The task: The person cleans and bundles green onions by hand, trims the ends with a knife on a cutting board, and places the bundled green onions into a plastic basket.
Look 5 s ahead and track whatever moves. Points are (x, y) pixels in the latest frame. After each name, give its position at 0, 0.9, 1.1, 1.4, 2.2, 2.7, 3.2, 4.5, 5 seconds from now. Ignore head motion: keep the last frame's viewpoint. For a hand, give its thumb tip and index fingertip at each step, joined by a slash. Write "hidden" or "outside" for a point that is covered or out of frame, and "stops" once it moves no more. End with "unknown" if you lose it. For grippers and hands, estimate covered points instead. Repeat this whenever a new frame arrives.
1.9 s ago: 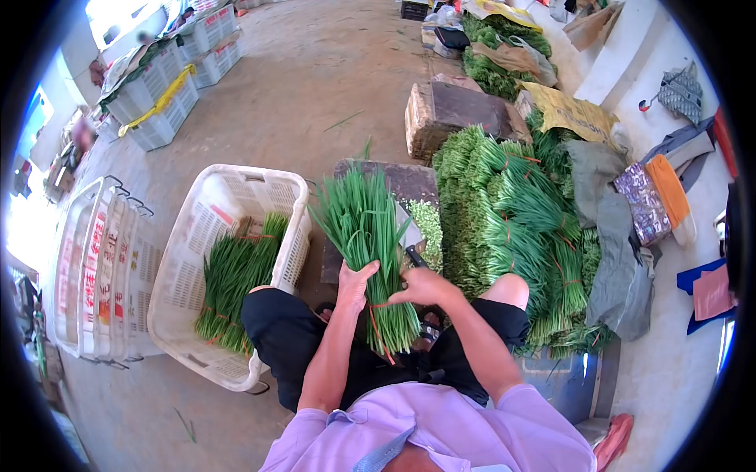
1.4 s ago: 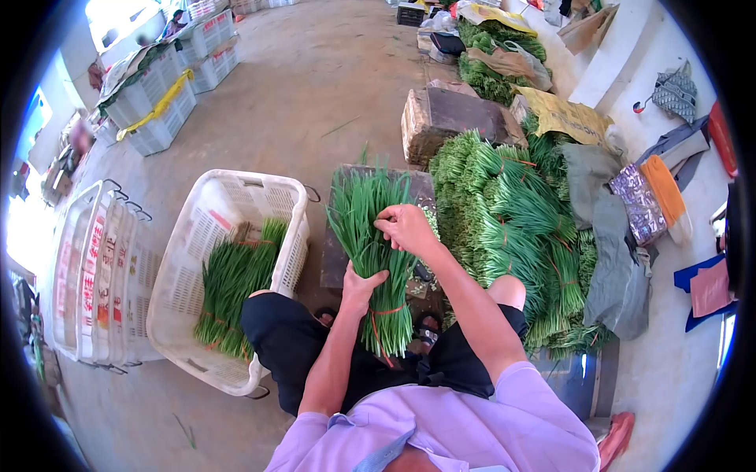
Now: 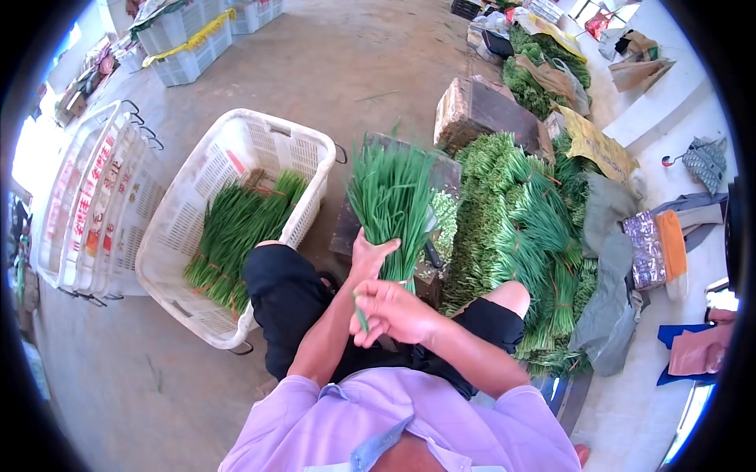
green onion bundle with red tie: (390, 218) (387, 230) (393, 231) (388, 228) (235, 225) (235, 208) (248, 213) (229, 212) (229, 212)
green onion bundle with red tie: (541, 215) (541, 215) (541, 215) (541, 215) (541, 215) (541, 215) (541, 215) hidden (555, 204)
left hand: (399, 242)/(384, 222) (384, 237)/(375, 222) (377, 233)/(375, 223) (377, 230)/(377, 221) (220, 223)/(199, 181) (256, 191)/(246, 181) (263, 199)/(264, 190) unknown
right hand: (360, 296)/(353, 302) (401, 242)/(412, 228) (411, 235)/(415, 225) (406, 256)/(428, 232) (300, 168)/(272, 217) (457, 250)/(421, 264) (468, 251)/(437, 257) unknown

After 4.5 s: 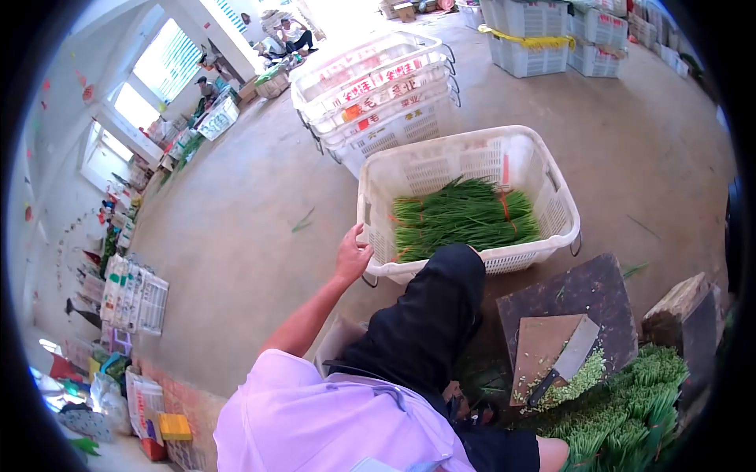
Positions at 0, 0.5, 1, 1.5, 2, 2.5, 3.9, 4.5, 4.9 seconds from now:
green onion bundle with red tie: hidden (630, 466) (527, 311) (521, 359) (520, 365) (533, 351) (531, 314) (530, 309) (529, 306)
cleaver with black handle: (569, 356) (569, 356) (569, 356) (569, 356) (569, 356) (569, 356) (566, 391) (553, 381) (551, 376)

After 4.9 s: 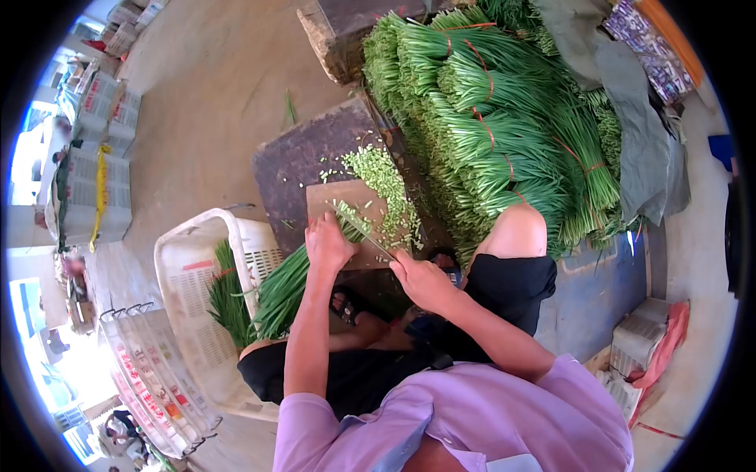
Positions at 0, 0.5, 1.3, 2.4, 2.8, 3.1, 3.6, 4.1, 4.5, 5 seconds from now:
green onion bundle with red tie: (295, 271) (293, 271) (293, 266) (293, 270) (298, 271) (298, 271) (289, 328) (312, 339) (324, 333) (315, 341)
cleaver with black handle: (366, 236) (349, 217) (364, 221) (374, 225) (375, 226) (349, 211) (341, 216) (289, 302) stops
left hand: (353, 241)/(333, 223) (351, 239)/(333, 221) (352, 244)/(332, 219) (352, 244)/(333, 221) (353, 242)/(337, 223) (350, 239)/(333, 220) (302, 307)/(250, 290) (298, 326)/(263, 300) (340, 335)/(291, 299) (311, 339)/(266, 298)
right hand: (388, 260)/(390, 252) (369, 240)/(374, 238) (384, 234)/(386, 232) (394, 246)/(398, 250) (393, 251)/(394, 245) (367, 232)/(374, 232) (360, 228)/(354, 216) (299, 317)/(293, 307) (287, 312)/(285, 300) (343, 290)/(342, 281)

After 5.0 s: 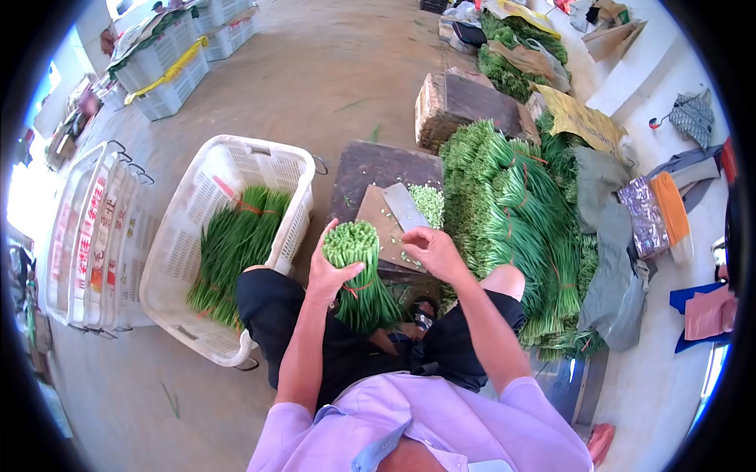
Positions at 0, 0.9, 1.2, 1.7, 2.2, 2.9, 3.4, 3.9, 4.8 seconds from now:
green onion bundle with red tie: (358, 274) (366, 274) (364, 272) (363, 274) (364, 275) (370, 271) (356, 264) (340, 248) (380, 242)
left hand: (364, 266)/(339, 221) (367, 260)/(346, 224) (365, 261)/(346, 224) (369, 268)/(349, 226) (374, 273)/(354, 229) (385, 279)/(361, 233) (365, 259)/(340, 225) (268, 221)/(272, 206) (355, 219)/(376, 222)
right hand: (405, 247)/(404, 243) (375, 262)/(374, 254) (374, 257)/(374, 253) (385, 245)/(384, 236) (419, 210)/(414, 214) (381, 254)/(385, 250) (483, 193)/(480, 195) (412, 301)/(412, 296) (397, 266)/(381, 252)

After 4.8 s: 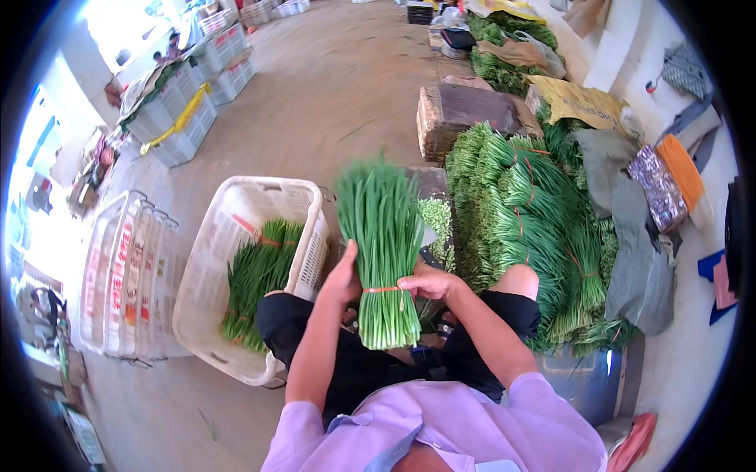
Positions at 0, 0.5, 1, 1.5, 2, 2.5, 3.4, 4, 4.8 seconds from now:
green onion bundle with red tie: (383, 254) (372, 257) (361, 252) (343, 246) (342, 244) (350, 247) (356, 244) (356, 249) (336, 249)
left hand: (356, 234)/(380, 236) (357, 248)/(373, 239) (351, 248)/(362, 238) (339, 246)/(350, 237) (337, 245)/(347, 235) (341, 245)/(349, 236) (349, 245)/(354, 236) (349, 246)/(355, 238) (333, 248)/(336, 241)
right hand: (399, 275)/(386, 264) (375, 278)/(383, 266) (375, 279)/(387, 270) (376, 306)/(378, 302) (376, 286)/(376, 275) (379, 278)/(380, 270) (383, 277)/(385, 271) (385, 281)/(388, 270) (388, 283)/(391, 282)

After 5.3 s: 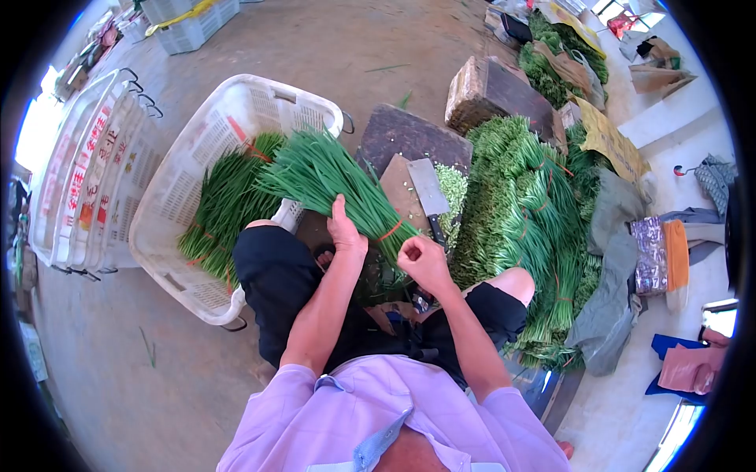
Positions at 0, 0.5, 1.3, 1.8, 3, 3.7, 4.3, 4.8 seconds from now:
green onion bundle with red tie: (343, 197) (343, 198) (337, 194) (335, 193) (337, 196) (341, 203) (376, 200) (389, 201)
left hand: (338, 194)/(344, 186) (336, 194)/(344, 186) (334, 194)/(340, 184) (322, 188)/(332, 177) (323, 192)/(332, 182) (328, 192)/(336, 184) (368, 202)/(374, 193) (381, 208)/(388, 197)
right hand: (402, 255)/(407, 254) (398, 249)/(401, 249) (394, 248)/(399, 250) (418, 290)/(417, 290) (413, 302)/(414, 299) (415, 275)/(414, 272) (403, 209)/(402, 198) (407, 213)/(414, 197)

